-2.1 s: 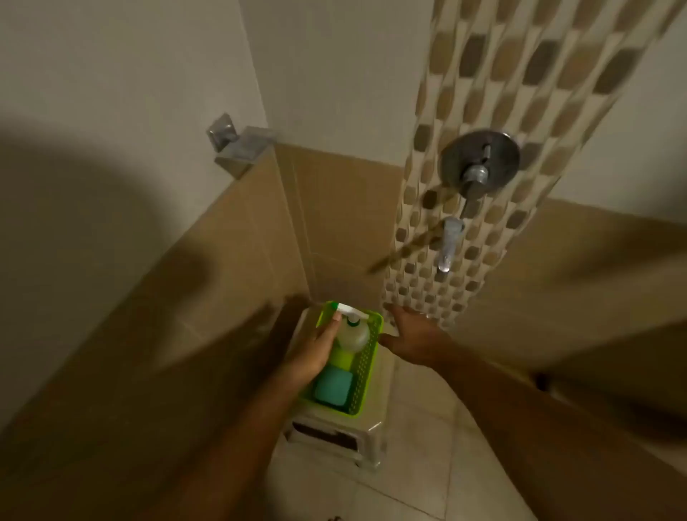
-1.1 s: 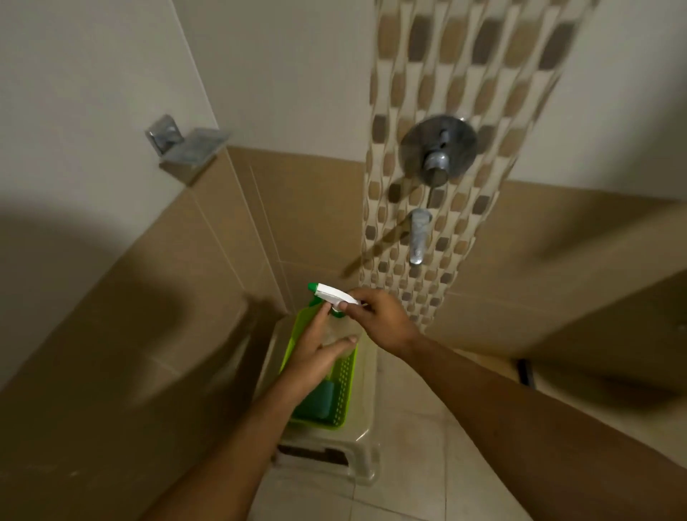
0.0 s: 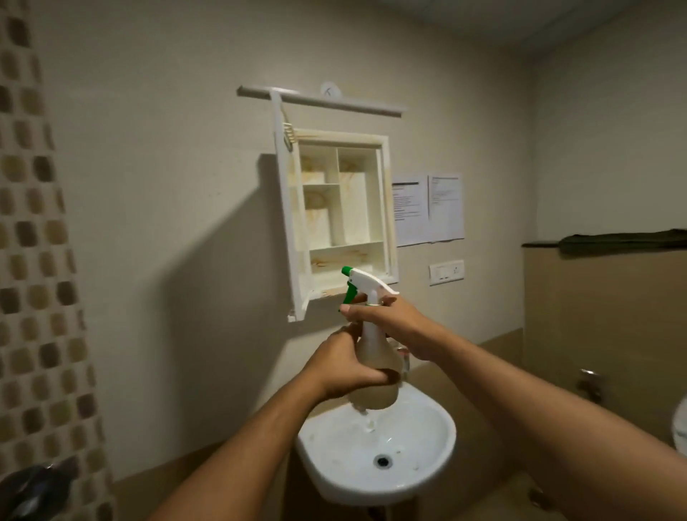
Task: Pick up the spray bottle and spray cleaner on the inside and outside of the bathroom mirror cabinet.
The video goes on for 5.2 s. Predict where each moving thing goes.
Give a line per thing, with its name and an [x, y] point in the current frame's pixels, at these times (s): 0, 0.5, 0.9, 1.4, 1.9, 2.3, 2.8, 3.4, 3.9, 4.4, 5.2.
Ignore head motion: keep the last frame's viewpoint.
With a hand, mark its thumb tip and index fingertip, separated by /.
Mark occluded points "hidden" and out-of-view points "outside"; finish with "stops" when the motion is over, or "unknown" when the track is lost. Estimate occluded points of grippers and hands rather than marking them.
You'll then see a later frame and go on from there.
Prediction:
white spray bottle with green nozzle: [374, 352] [428, 249] [428, 231] [393, 218] [368, 227] [371, 240] [382, 283] [386, 259] [383, 217] [381, 205] [383, 263]
white mirror cabinet door: [288, 204] [288, 204] [288, 204] [288, 204] [310, 221] [300, 219] [299, 216] [292, 219] [274, 225] [260, 219] [268, 208]
left hand: [397, 376]/[382, 336] [422, 266]/[411, 241] [388, 229]/[377, 213] [351, 182]/[327, 169] [350, 148]/[333, 145] [342, 169]/[310, 170] [351, 190]/[304, 188] [331, 213]/[304, 180] [330, 222]/[314, 191] [324, 233]/[306, 200] [324, 245]/[306, 219]
right hand: [345, 310]/[348, 308] [409, 209]/[408, 214] [410, 194]/[411, 190] [372, 179]/[371, 185] [349, 169]/[338, 192] [356, 188]/[343, 209] [351, 242]/[348, 261] [364, 216]/[360, 238] [365, 169]/[361, 188] [367, 158]/[365, 177] [359, 221]/[359, 241]

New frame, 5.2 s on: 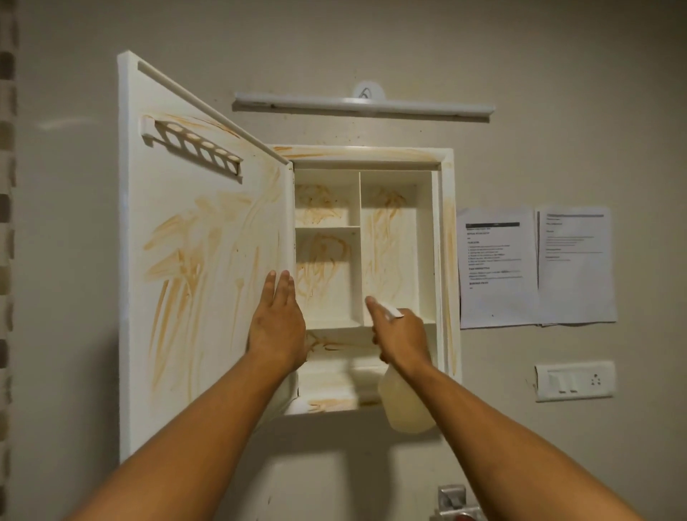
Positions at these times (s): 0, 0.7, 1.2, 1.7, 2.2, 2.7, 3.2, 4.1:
white spray bottle with green nozzle: [406, 389] [440, 472] [477, 490] [444, 498] outside outside hidden outside
left hand: [312, 331]/[288, 285] [311, 378]/[290, 326] [316, 404]/[293, 347] outside/[371, 443] outside unknown
right hand: [370, 297]/[373, 330] [409, 366]/[411, 399] [449, 372]/[445, 402] [414, 352]/[399, 401] [36, 485]/outside unknown

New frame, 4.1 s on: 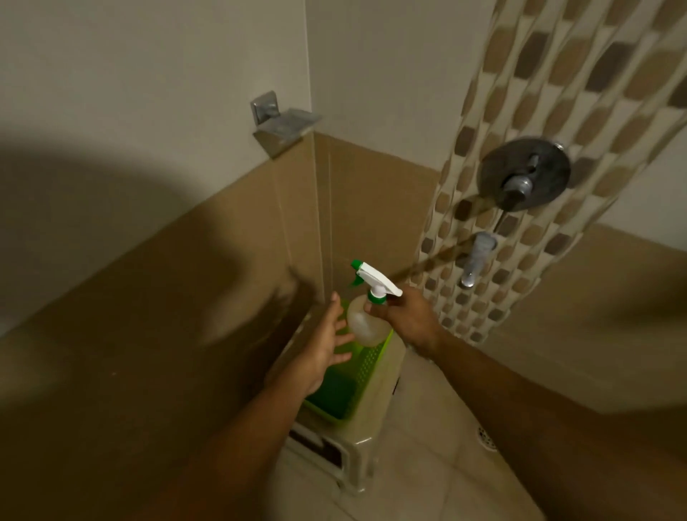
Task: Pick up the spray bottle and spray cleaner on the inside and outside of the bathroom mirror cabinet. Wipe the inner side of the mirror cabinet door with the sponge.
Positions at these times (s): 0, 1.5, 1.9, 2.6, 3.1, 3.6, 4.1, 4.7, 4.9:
white spray bottle with green nozzle: [370, 312] [362, 334] [362, 334] [362, 334] hidden hidden hidden hidden hidden
green sponge cloth: [335, 392] [320, 383] [318, 381] [445, 298] hidden hidden hidden hidden hidden
left hand: [334, 294]/[345, 305] [298, 340]/[311, 349] [298, 339]/[308, 346] [444, 234]/[448, 308] unknown
right hand: [367, 306]/[373, 299] [333, 395]/[331, 385] [338, 389]/[331, 380] [501, 324]/[504, 282] unknown

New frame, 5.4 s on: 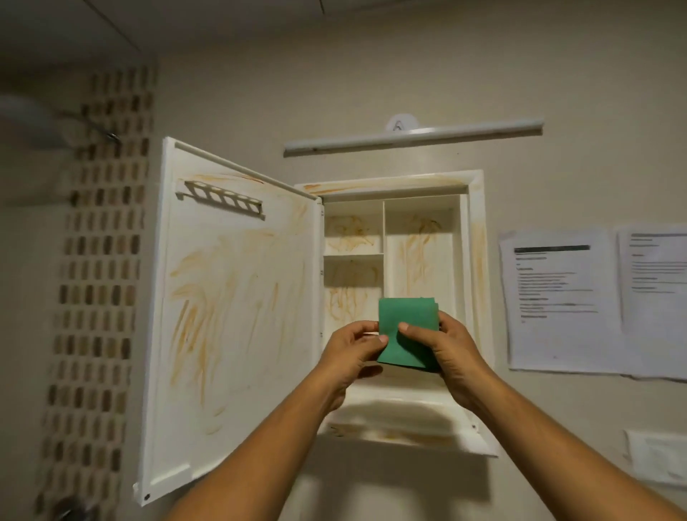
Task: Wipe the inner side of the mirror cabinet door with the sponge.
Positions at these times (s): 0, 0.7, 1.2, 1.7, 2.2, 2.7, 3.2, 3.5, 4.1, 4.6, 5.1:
green sponge cloth: [408, 333] [329, 251] [287, 238] [235, 238] [181, 252] [180, 276] [172, 304] [249, 258] [230, 335] [169, 383] [177, 433]
white mirror cabinet door: [236, 317] [236, 317] [249, 314] [243, 314] [237, 313] [237, 314] [248, 310] [246, 312] [254, 308] [253, 304] [257, 296]
left hand: [386, 339]/[386, 330] [224, 235]/[205, 190] [168, 188]/[190, 188] [157, 186]/[183, 187] [143, 191]/[172, 191] [149, 208]/[169, 202] [156, 222]/[187, 218] [156, 234]/[170, 235] [164, 257]/[187, 248] [149, 274]/[159, 264] [158, 306]/[173, 284]
right hand: [402, 328]/[407, 312] [332, 254]/[333, 234] [294, 257]/[289, 227] [248, 259]/[236, 230] [191, 271]/[181, 235] [193, 299]/[183, 259] [184, 322]/[176, 288] [257, 275]/[252, 247] [239, 345]/[228, 318] [176, 390]/[170, 359] [186, 450]/[173, 416]

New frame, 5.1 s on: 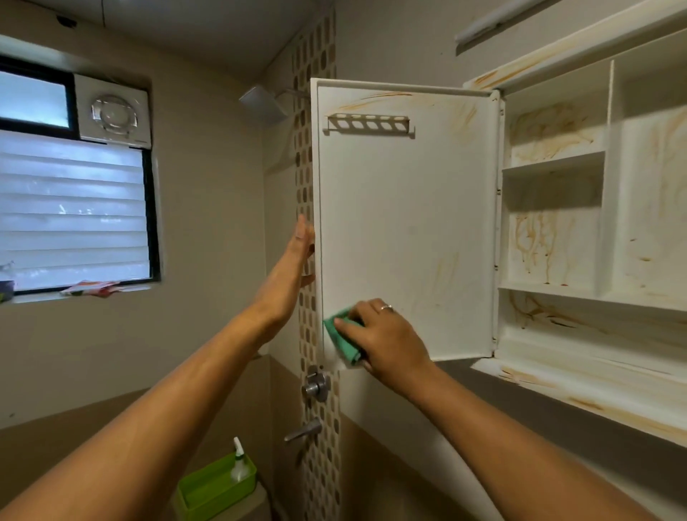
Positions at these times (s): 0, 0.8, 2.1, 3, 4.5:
green sponge cloth: [343, 336] [465, 256] [407, 357] [396, 365] [388, 362]
left hand: [301, 226]/[318, 209] [338, 247]/[320, 220] [338, 246]/[317, 219] [315, 242]/[312, 219] [300, 241]/[314, 225]
right hand: [351, 351]/[339, 322] [479, 276]/[472, 247] [417, 374]/[410, 353] [406, 373]/[400, 361] [395, 363]/[391, 355]

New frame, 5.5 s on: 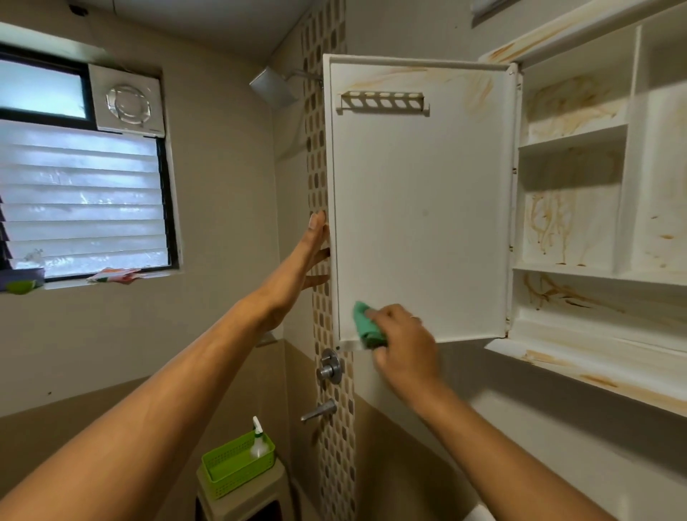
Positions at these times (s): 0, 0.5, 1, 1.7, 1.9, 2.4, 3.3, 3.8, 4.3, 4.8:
green sponge cloth: [367, 325] [355, 181] [351, 243] [359, 141] [470, 130] [492, 88] [461, 76] [397, 75] [341, 80] [363, 80]
white mirror cabinet door: [421, 201] [423, 210] [421, 216] [421, 209] [421, 209] [419, 200] [384, 181] [378, 187] stops
left hand: [314, 217]/[328, 203] [272, 178]/[300, 194] [279, 98]/[302, 117] [310, 31]/[343, 41] [315, 19]/[327, 31] [308, 1]/[319, 13] [292, 24]/[322, 39] [283, 21]/[317, 39] [281, 32]/[311, 34] [282, 26]/[320, 34]
right hand: [373, 340]/[369, 315] [373, 178]/[368, 172] [371, 244]/[367, 239] [379, 154]/[367, 133] [484, 138]/[477, 118] [508, 93]/[502, 86] [470, 85]/[462, 79] [400, 78]/[399, 79] [350, 82]/[351, 85] [369, 90]/[366, 88]

